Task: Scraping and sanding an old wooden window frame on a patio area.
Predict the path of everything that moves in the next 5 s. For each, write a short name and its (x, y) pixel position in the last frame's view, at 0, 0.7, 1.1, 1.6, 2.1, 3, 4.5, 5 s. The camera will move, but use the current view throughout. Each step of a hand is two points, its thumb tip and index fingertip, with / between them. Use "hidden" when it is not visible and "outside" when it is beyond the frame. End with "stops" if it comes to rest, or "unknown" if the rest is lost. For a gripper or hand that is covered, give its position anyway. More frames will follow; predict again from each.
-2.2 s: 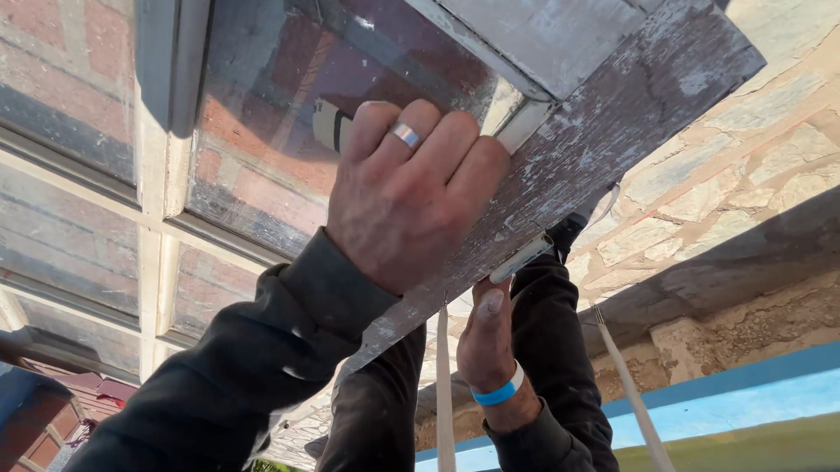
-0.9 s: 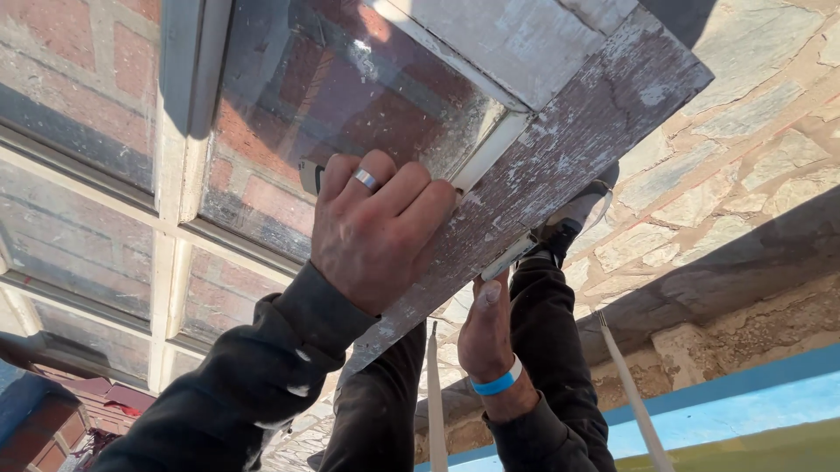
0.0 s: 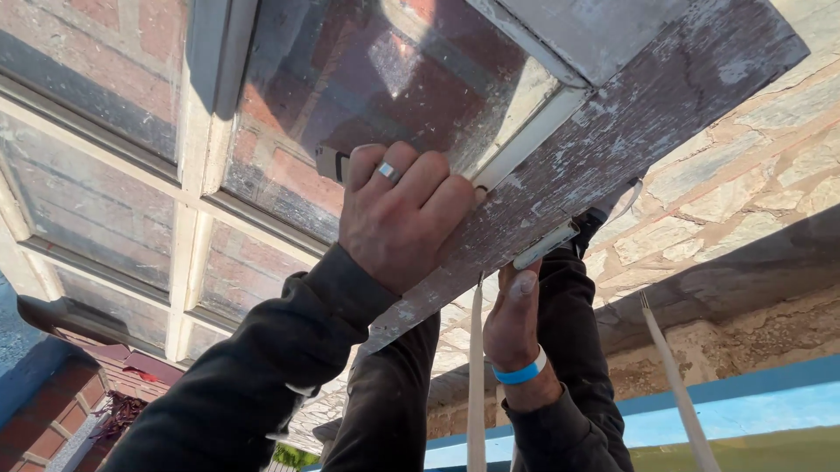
folded piece of sandpaper: (332, 164) (320, 177) (341, 145) (310, 198) (311, 184) outside (322, 314) (323, 321)
left hand: (475, 199)/(456, 199) (460, 210)/(445, 213) (482, 189)/(460, 191) (445, 229)/(420, 234) (446, 224)/(425, 229) outside/(284, 458) unknown
right hand: (526, 278)/(511, 213) (527, 274)/(520, 207) (531, 278)/(526, 212) (532, 288)/(525, 209) (531, 291)/(524, 215) outside (326, 313)/(319, 314) (332, 323)/(326, 323)

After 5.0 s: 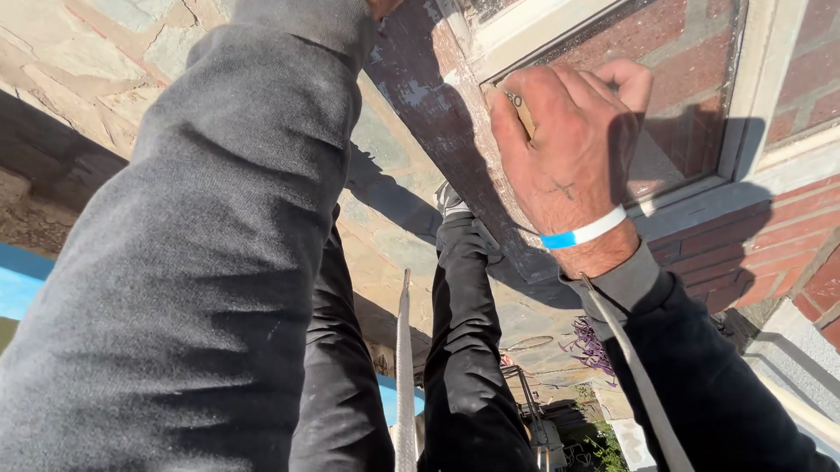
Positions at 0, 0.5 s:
folded piece of sandpaper: (520, 110) (505, 128)
right hand: (501, 109)/(514, 113) (506, 128)/(521, 127)

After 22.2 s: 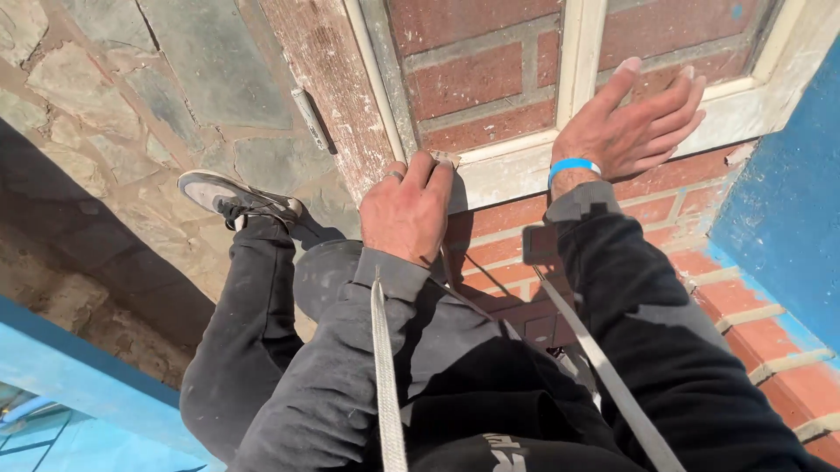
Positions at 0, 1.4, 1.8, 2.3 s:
left hand: (443, 195)/(450, 165) (511, 210)/(502, 187) (524, 191)/(517, 169) (483, 202)/(474, 185)
right hand: (631, 68)/(688, 71) outside outside outside

